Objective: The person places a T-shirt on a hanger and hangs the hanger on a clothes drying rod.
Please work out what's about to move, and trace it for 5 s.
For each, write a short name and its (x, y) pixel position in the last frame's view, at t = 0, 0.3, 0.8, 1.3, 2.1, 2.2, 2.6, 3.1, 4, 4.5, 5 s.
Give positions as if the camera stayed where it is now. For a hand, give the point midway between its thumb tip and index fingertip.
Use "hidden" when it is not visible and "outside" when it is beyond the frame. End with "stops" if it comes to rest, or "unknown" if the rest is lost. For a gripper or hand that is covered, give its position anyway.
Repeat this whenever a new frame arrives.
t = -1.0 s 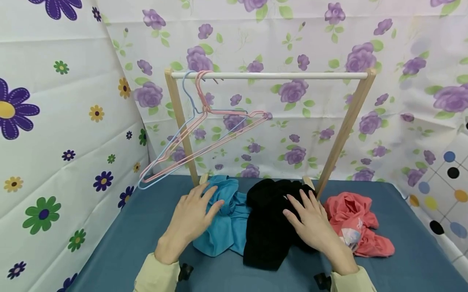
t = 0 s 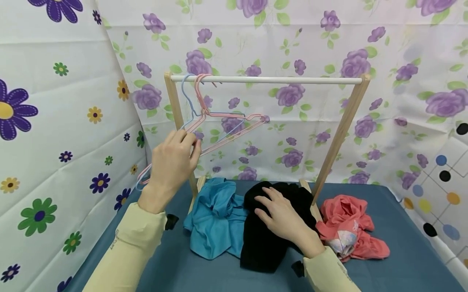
pink wire hanger: (205, 117) (205, 117) (205, 117) (211, 119) (226, 118) (231, 120) (243, 131) (251, 139) (208, 149) (195, 155) (190, 157)
left hand: (196, 144) (193, 135) (189, 129) (190, 131) (201, 132) (204, 135) (216, 144) (225, 154) (197, 170) (186, 174) (182, 178)
right hand: (253, 203) (242, 199) (232, 196) (226, 194) (226, 188) (227, 186) (227, 179) (231, 176) (230, 180) (225, 173) (231, 169)

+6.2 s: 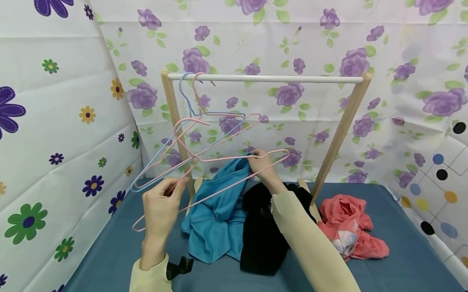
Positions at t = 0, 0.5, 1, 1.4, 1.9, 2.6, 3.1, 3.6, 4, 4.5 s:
pink wire hanger: (195, 161) (186, 159) (187, 163) (194, 167) (212, 170) (216, 168) (227, 175) (240, 181) (252, 182) (267, 181)
blue T-shirt: (218, 210) (225, 209) (234, 208) (238, 210) (241, 211) (238, 212) (239, 217) (238, 220) (243, 219) (249, 218)
left hand: (186, 182) (178, 179) (176, 183) (181, 185) (196, 187) (201, 185) (210, 188) (221, 192) (231, 195) (242, 196)
right hand: (245, 156) (264, 159) (283, 158) (293, 165) (291, 169) (284, 169) (280, 177) (258, 181) (251, 183) (256, 182)

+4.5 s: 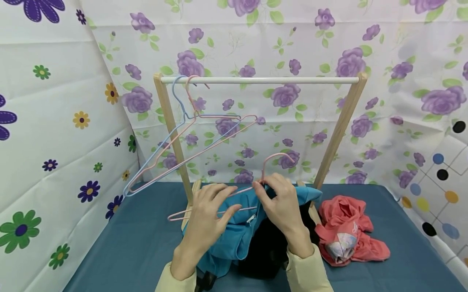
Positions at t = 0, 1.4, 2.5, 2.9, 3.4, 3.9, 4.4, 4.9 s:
pink wire hanger: (263, 183) (288, 176) (287, 178) (279, 182) (266, 183) (255, 186) (249, 189) (246, 189)
blue T-shirt: (239, 225) (239, 215) (221, 219) (221, 219) (226, 225) stops
left hand: (238, 199) (220, 236) (180, 203) (185, 199) (211, 202) (224, 208) stops
right hand: (252, 185) (276, 174) (275, 176) (267, 179) (255, 183) (246, 188) (240, 192) (243, 189)

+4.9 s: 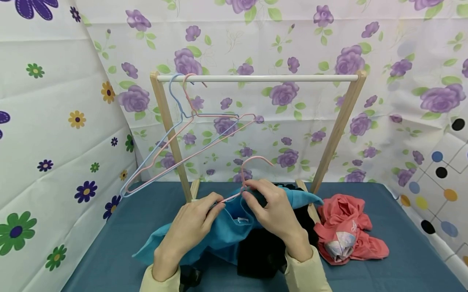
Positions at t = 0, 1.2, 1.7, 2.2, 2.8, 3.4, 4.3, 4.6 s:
pink wire hanger: (244, 188) (229, 180) (226, 170) (235, 163) (238, 165) (225, 156) (222, 154) (218, 150)
blue T-shirt: (224, 228) (221, 225) (219, 218) (219, 216) (218, 215) (218, 207) stops
left hand: (222, 204) (203, 196) (193, 194) (186, 201) (183, 204) (174, 199) (172, 198) (172, 192)
right hand: (241, 189) (264, 189) (270, 184) (279, 179) (285, 178) (322, 149) (323, 156) (322, 157)

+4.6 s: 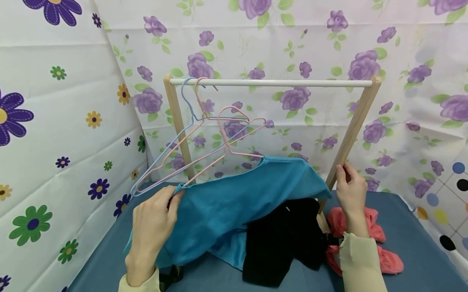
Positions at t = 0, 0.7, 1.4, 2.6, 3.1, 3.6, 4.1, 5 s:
pink wire hanger: (227, 152) (207, 117) (220, 118) (219, 122) stops
pink wire hanger: (205, 118) (205, 118) (205, 118) (205, 118) (205, 118) (205, 118) (201, 119) (183, 111)
blue T-shirt: (224, 208) (217, 187) (219, 187) (214, 190) stops
left hand: (181, 193) (165, 160) (178, 161) (170, 151) (170, 149) (173, 156) (163, 158) (153, 157)

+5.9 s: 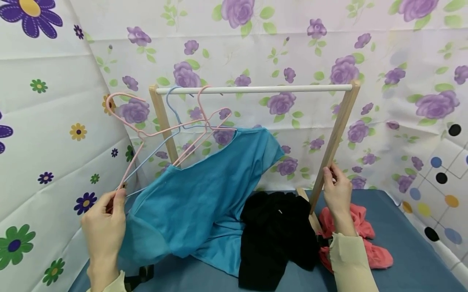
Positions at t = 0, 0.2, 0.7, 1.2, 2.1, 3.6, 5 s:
pink wire hanger: (143, 136) (132, 137) (107, 145) (89, 154) (101, 155) (181, 162) (232, 171)
black T-shirt: (276, 234) (276, 234) (276, 234) (276, 234) (276, 234) (276, 233) (284, 222)
left hand: (125, 190) (115, 193) (89, 202) (67, 210) (77, 209) (140, 201) (183, 202)
right hand: (321, 164) (320, 163) (321, 164) (321, 163) (321, 164) (302, 223) (330, 176)

